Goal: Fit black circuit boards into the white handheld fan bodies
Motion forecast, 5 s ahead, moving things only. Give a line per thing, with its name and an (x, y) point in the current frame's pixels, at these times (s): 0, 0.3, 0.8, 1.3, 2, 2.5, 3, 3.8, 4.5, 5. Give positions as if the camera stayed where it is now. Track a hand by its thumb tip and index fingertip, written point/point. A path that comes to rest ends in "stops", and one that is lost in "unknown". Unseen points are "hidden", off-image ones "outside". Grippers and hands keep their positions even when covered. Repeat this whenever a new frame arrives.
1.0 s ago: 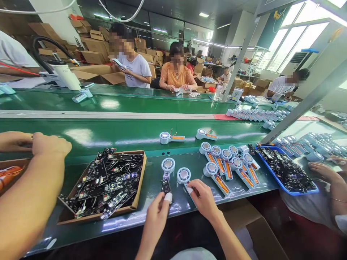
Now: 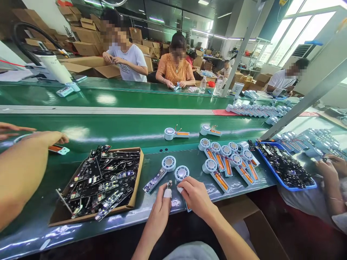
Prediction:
white handheld fan body: (183, 181) (183, 183) (183, 185) (181, 186) stops
black circuit board: (169, 189) (172, 195) (172, 195) (167, 193) (169, 194) (170, 191) (171, 191) (170, 196) (163, 198) (170, 195)
left hand: (169, 191)/(170, 186) (171, 195)/(175, 197) (170, 197)/(176, 194) (166, 196)/(172, 192) (167, 198)/(171, 192) (167, 200)/(175, 199) (174, 191)/(177, 193) (169, 199)/(174, 189) (168, 195)/(174, 189) (165, 199)/(176, 184)
right hand: (181, 188)/(176, 189) (179, 189)/(174, 192) (180, 189)/(173, 190) (192, 183)/(188, 179) (191, 189)/(184, 189) (180, 180)/(177, 178) (182, 190)/(173, 185) (180, 188)/(176, 190) (178, 187)/(174, 189) (183, 185)/(180, 184)

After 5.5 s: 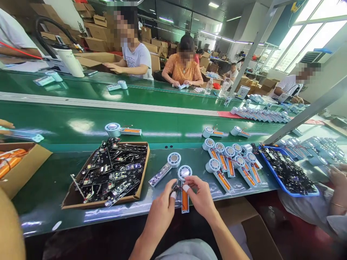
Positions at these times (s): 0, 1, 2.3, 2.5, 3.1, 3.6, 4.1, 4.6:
white handheld fan body: (185, 185) (185, 183) (186, 188) (184, 187) (181, 185) (182, 192) (181, 186) (182, 179)
black circuit board: (175, 188) (180, 193) (193, 205) (201, 200) (199, 190) (186, 197) (187, 196) (185, 191)
left hand: (171, 194)/(178, 182) (175, 196)/(180, 186) (188, 190)/(189, 184) (187, 191)/(185, 183) (184, 186)/(180, 181) (180, 189)/(182, 189) (182, 190)/(182, 184) (183, 186)/(180, 178)
right hand: (186, 186)/(181, 183) (186, 187)/(179, 187) (187, 194)/(188, 192) (194, 185)/(193, 186) (199, 189)/(194, 184) (182, 200)/(192, 215) (186, 200)/(187, 200) (189, 200)/(184, 181)

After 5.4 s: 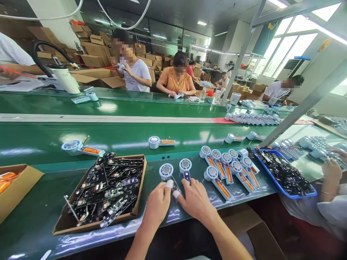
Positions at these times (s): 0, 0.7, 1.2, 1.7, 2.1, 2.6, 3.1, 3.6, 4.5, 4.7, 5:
white handheld fan body with circuit board: (170, 178) (186, 134) (196, 134) stops
white handheld fan body: (186, 174) (193, 133) (202, 132) stops
black circuit board: (188, 178) (194, 136) (203, 135) stops
white handheld fan body: (160, 142) (160, 142) (154, 136) (113, 136) (187, 168) (192, 180) stops
white handheld fan body: (81, 149) (81, 149) (81, 149) (93, 136) (175, 168) (180, 186) (176, 180) (169, 188) (168, 192) stops
black circuit board: hidden hidden hidden hidden hidden (115, 151) (160, 197) (163, 199) (162, 208) stops
left hand: (169, 182)/(173, 190) (165, 191)/(169, 187) (166, 192)/(170, 188) (161, 190)/(168, 185) (125, 170)/(127, 168) (105, 154)/(104, 154) (165, 195)/(166, 189) (168, 195)/(167, 203) (166, 206)/(168, 216) (168, 207)/(168, 218) (165, 210)/(167, 218)
right hand: (178, 192)/(182, 187) (185, 136)/(190, 133) (154, 148)/(157, 146) (112, 132)/(118, 131) (181, 176)/(182, 175) (192, 197)/(186, 194) (179, 188)/(172, 189) (172, 200)/(168, 203) (173, 203)/(167, 205) stops

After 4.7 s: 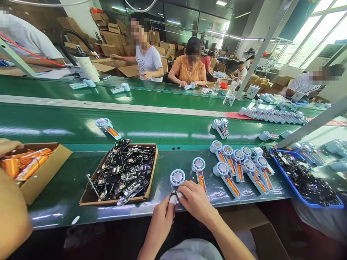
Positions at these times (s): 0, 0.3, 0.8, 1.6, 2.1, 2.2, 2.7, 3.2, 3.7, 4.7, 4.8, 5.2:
black circuit board: (173, 196) (174, 196) (175, 196) (165, 192) (169, 193) (169, 193) (166, 198) (164, 197) (165, 197) (165, 199) (165, 199) (168, 195)
left hand: (177, 197)/(177, 207) (175, 199)/(176, 206) (174, 197)/(174, 207) (166, 196)/(168, 186) (174, 192)/(177, 193) (174, 192)/(177, 193) (170, 197)/(173, 188) (168, 195)/(175, 188) (168, 197)/(171, 184) (167, 197)/(169, 190) (168, 197)/(170, 191) (171, 195)/(172, 191)
right hand: (181, 193)/(177, 195) (180, 193)/(176, 196) (181, 191)/(174, 194) (175, 186)/(173, 182) (178, 191)/(171, 192) (178, 191)/(171, 192) (179, 189)/(176, 194) (178, 188)/(172, 188) (183, 193)/(177, 192) (177, 191)/(170, 191) (177, 190)/(170, 191) (177, 190)/(173, 192)

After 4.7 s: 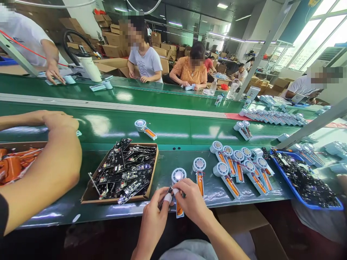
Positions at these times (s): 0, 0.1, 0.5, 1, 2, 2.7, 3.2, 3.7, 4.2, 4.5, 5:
white handheld fan body: (179, 188) (179, 188) (179, 188) (178, 188) (179, 187) (172, 187) (170, 187) (170, 187) (174, 189) (176, 187) (175, 186)
black circuit board: (165, 198) (165, 198) (168, 195) (164, 197) (189, 195) (184, 192) (186, 192) (178, 207) (181, 207) (182, 206) (183, 198)
left hand: (168, 196)/(169, 189) (168, 196)/(170, 190) (171, 194)/(172, 191) (169, 194)/(174, 191) (179, 190)/(179, 185) (175, 187)/(172, 182) (174, 188)/(172, 182) (172, 186)/(170, 183) (171, 191)/(173, 183) (179, 191)/(174, 181) (175, 186)/(173, 181)
right hand: (177, 190)/(170, 191) (177, 190)/(171, 190) (177, 190)/(173, 191) (176, 188)/(169, 190) (183, 190)/(185, 186) (178, 192)/(179, 184) (184, 189)/(183, 178) (182, 206)/(184, 203) (177, 187)/(184, 210) (181, 182)/(184, 205) (184, 201)/(182, 184)

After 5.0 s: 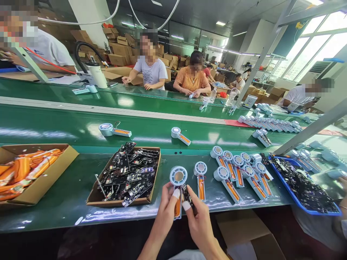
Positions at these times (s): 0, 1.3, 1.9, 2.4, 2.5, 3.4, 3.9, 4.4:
white handheld fan body: (201, 178) (201, 178) (201, 178) (207, 177) (206, 177) (206, 184) stops
white handheld fan body: (178, 188) (175, 176) (179, 172) stops
black circuit board: (187, 197) (179, 186) (189, 177) stops
black circuit board: hidden hidden hidden (195, 199) (196, 195) (184, 194) (191, 193) (191, 191)
left hand: (178, 188)/(175, 184) (176, 181)/(177, 179) (143, 161)/(143, 159) (199, 197)/(196, 192) (199, 196)/(197, 192) (189, 193)/(187, 189) (193, 191)/(194, 199) (195, 190)/(196, 195)
right hand: (186, 203)/(184, 187) (180, 193)/(180, 179) (213, 182)/(208, 180) (214, 183)/(202, 178) (212, 185)/(202, 180) (200, 187)/(195, 187) stops

